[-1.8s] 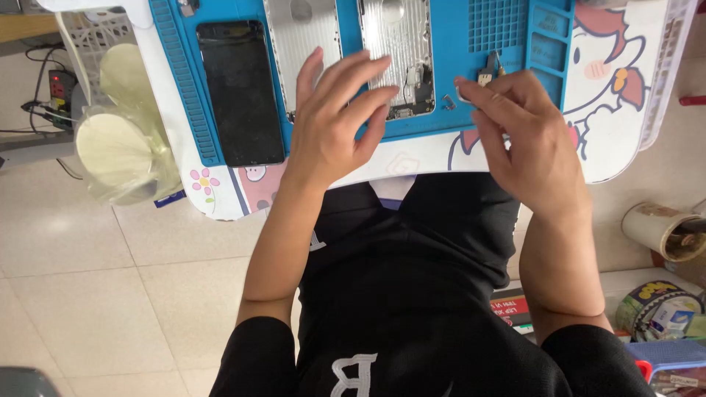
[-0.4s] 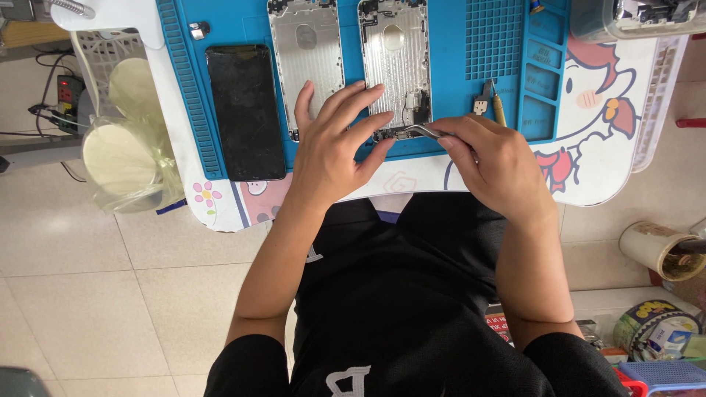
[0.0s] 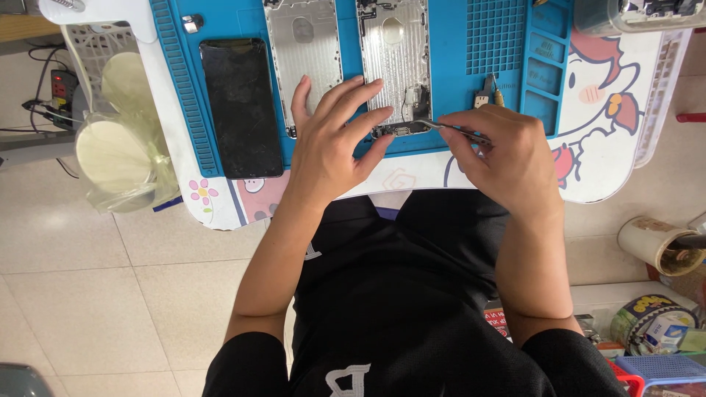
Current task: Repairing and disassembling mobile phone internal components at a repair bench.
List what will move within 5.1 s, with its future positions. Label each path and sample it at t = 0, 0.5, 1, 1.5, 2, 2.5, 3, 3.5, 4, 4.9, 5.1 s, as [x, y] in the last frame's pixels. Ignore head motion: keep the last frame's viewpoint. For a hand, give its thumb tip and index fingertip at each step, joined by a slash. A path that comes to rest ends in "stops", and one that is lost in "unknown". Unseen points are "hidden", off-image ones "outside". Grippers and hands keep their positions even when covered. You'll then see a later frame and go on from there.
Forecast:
curved metal tweezers: [455, 129] [448, 132] [445, 132] [444, 131] [443, 132] [443, 132] [456, 132] [460, 137] [461, 147] [456, 152] [456, 151]
black charging port flex cable: [417, 119] [417, 119] [417, 119] [417, 119] [417, 119] [417, 119] [417, 119] [417, 119] [422, 121] [415, 89] [415, 94]
left hand: [391, 139]/[389, 118] [394, 138]/[390, 120] [394, 138]/[391, 119] [399, 140]/[403, 131] [400, 136]/[402, 133] [400, 134]/[400, 133] [393, 141]/[385, 129] [395, 143]/[379, 136] [396, 138]/[380, 132] [395, 106]/[382, 101] [393, 106]/[380, 102]
right hand: [442, 132]/[444, 118] [437, 133]/[440, 122] [442, 128]/[445, 117] [442, 131]/[445, 117] [441, 130]/[444, 119] [441, 132]/[441, 121] [457, 132]/[458, 118] [455, 138]/[456, 124] [451, 144]/[452, 131] [445, 152]/[446, 137] [446, 152]/[446, 137]

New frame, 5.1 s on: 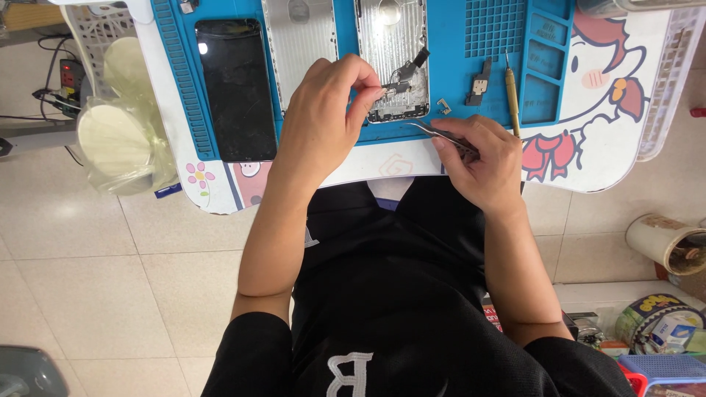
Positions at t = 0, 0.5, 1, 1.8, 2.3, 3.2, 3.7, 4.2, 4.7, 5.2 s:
curved metal tweezers: [447, 136] [447, 139] [457, 140] [553, 70] [537, 85] stops
black charging port flex cable: [404, 76] [385, 63] [392, 56] [289, 131] [285, 146] [368, 193] [405, 213] [399, 217] [394, 216] [374, 216]
silver phone back housing: [300, 37] [300, 37] [300, 37] [300, 37] [300, 37] [300, 37] [300, 37] [300, 37] [273, 48] [268, 44]
left hand: [383, 89]/[370, 86] [362, 76]/[360, 57] [359, 71]/[357, 57] [249, 156]/[233, 144] [248, 173]/[235, 161] [405, 212]/[414, 192] [323, 113]/[296, 73] [335, 67]/[282, 4] [330, 58]/[308, 4] [328, 61]/outside
right hand: [438, 138]/[438, 122] [438, 140]/[438, 125] [453, 141]/[448, 126] [558, 94]/[560, 72] [531, 120]/[549, 100] [407, 213]/[415, 200] [406, 213]/[411, 208] [400, 218]/[407, 212] [396, 214]/[403, 210] [380, 219]/[386, 212]

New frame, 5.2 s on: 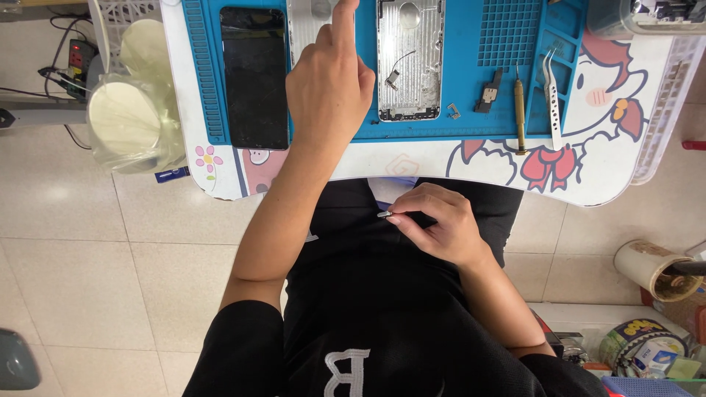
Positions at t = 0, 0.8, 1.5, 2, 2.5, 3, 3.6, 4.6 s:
black charging port flex cable: [387, 214] [387, 216] [390, 216] [411, 224] [439, 197] [482, 219] [433, 207] [480, 220]
silver phone back housing: [311, 31] [317, 33] [327, 39] [315, 50] [340, 53] [483, 109] [423, 177] [425, 188]
left hand: [353, 60]/outside [358, 71]/outside [346, 65]/outside [344, 87]/[318, 14] [353, 91]/[349, 33] [455, 176]/[483, 144] [357, 175]/[419, 147] [389, 198]/[445, 187]
right hand: [391, 218]/[399, 211] [391, 218]/[398, 210] [393, 219]/[400, 212] [409, 225]/[412, 218] [445, 193]/[445, 189] [491, 214]/[488, 205] [439, 204]/[443, 198] [476, 217]/[484, 213]

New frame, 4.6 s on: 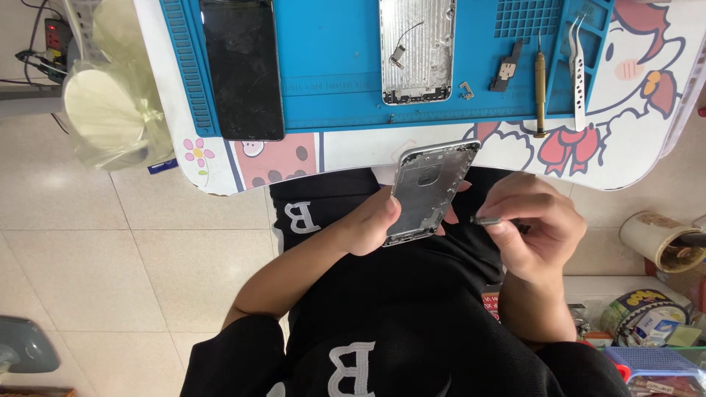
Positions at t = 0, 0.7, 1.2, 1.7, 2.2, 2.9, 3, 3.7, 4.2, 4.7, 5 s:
black charging port flex cable: [488, 221] [452, 217] [426, 215] [424, 207] [424, 211] [425, 212] [423, 216] [356, 204] [359, 198] [369, 201] [374, 202]
silver phone back housing: [428, 193] [419, 161] [418, 156] [419, 146] [418, 141] [400, 140] [391, 148] [311, 147] [314, 144] [321, 149] [325, 144]
left hand: [388, 201]/[449, 181] [368, 187]/[437, 152] [370, 180]/[432, 154] [369, 141]/[441, 124] [362, 128]/[443, 118] [339, 139]/[427, 119] [329, 143]/[412, 119] [281, 165]/[346, 121] [294, 162]/[357, 122] [318, 178]/[351, 124] [346, 221]/[353, 167]
right hand: [484, 218]/[492, 213] [414, 243]/[408, 229] [414, 238]/[403, 222] [411, 227]/[400, 213] [406, 227]/[398, 215] [396, 221]/[392, 221] [390, 227]/[385, 224] [377, 216]/[362, 206] [377, 215]/[361, 204] [381, 214]/[369, 207] [376, 217]/[365, 210]

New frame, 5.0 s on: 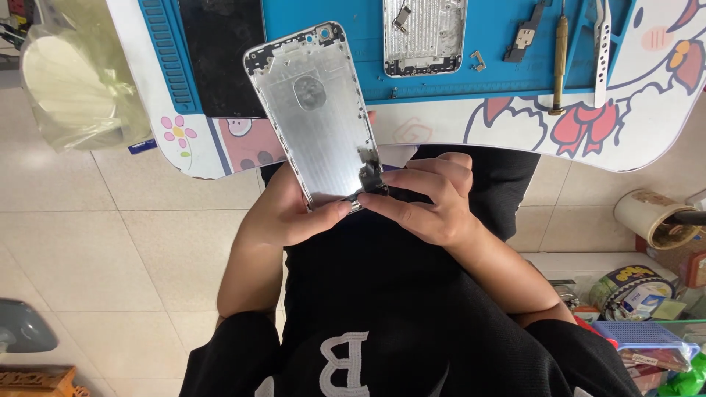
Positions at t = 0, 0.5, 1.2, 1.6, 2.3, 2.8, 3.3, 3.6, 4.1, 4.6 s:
black charging port flex cable: [372, 186] [326, 108] [334, 80] [329, 81] [339, 85] [356, 85] [351, 87] [340, 81] [358, 70] [347, 46]
silver phone back housing: [318, 121] [282, 45] [318, 22] [314, 23] [322, 23] [332, 20] [326, 5] outside outside outside
gold precision screwdriver: [560, 61] [560, 61] [560, 61] [560, 61] [560, 61] [560, 61] [560, 61] [553, 64] [560, 55] [577, 52]
left hand: [341, 207]/[349, 148] [299, 114]/[245, 35] [312, 72]/outside [307, 70]/outside [315, 88]/[278, 24] [346, 108]/[322, 60] [339, 108]/[321, 94] [327, 106]/[307, 91] [324, 94]/[317, 75] [330, 97]/[329, 82]
right hand: [374, 203]/[362, 196] [392, 166]/[394, 146] [427, 117]/[401, 92] [413, 132]/[397, 101] [392, 142]/[391, 106] [383, 139]/[388, 97] [393, 148]/[401, 107] [525, 113]/[539, 101] [562, 93]/[578, 75] [597, 81]/[593, 63]

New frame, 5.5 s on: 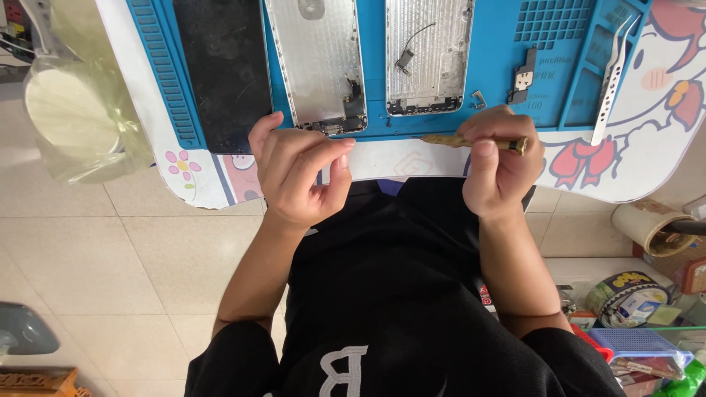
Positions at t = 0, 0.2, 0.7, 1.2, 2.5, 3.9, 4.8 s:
gold precision screwdriver: [469, 141] [467, 140] [459, 139] [466, 138] [481, 140] [482, 147] [484, 141]
left hand: [344, 149]/[348, 144] [343, 149]/[347, 144] [347, 147]/[351, 143] [390, 153]/[380, 139] [408, 142]/[398, 139] [409, 144]/[410, 132] [416, 153]/[411, 128]
right hand: [486, 138]/[484, 132] [478, 138]/[480, 133] [466, 135]/[471, 129] [482, 134]/[484, 128] [503, 138]/[501, 128] [507, 144]/[492, 133] [510, 139]/[496, 127]

